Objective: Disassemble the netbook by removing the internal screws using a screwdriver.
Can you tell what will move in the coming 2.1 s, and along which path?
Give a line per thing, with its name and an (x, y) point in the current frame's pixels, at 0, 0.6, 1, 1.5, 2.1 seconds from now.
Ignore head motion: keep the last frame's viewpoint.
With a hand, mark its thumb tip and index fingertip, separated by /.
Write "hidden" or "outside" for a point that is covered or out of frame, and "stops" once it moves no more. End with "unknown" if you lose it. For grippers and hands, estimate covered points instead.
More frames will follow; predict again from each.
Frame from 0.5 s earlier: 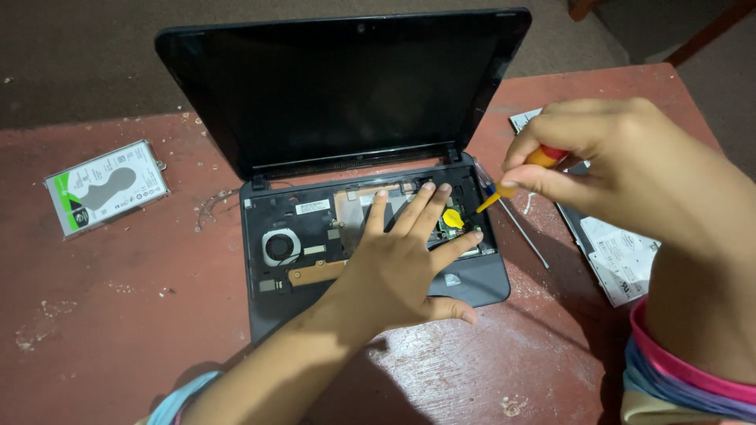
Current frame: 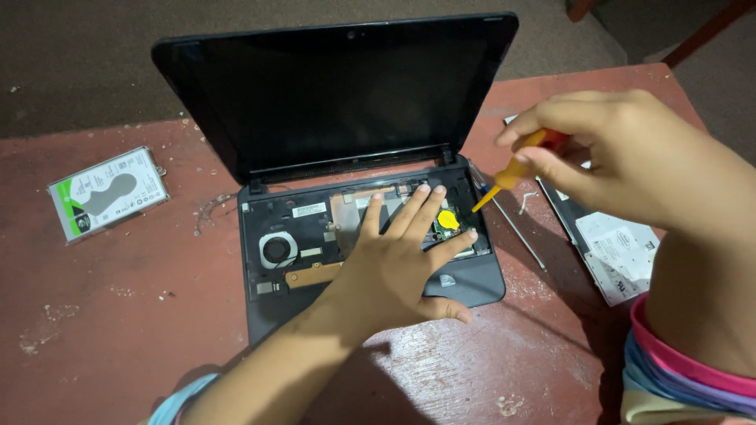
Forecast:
yellow screwdriver with red handle: (515, 172) (509, 178) (498, 185) (504, 181) (507, 171)
right hand: (522, 161)/(510, 152) (545, 171)/(517, 159) (499, 185)/(487, 191) (524, 173)/(496, 172) (522, 161)/(526, 138)

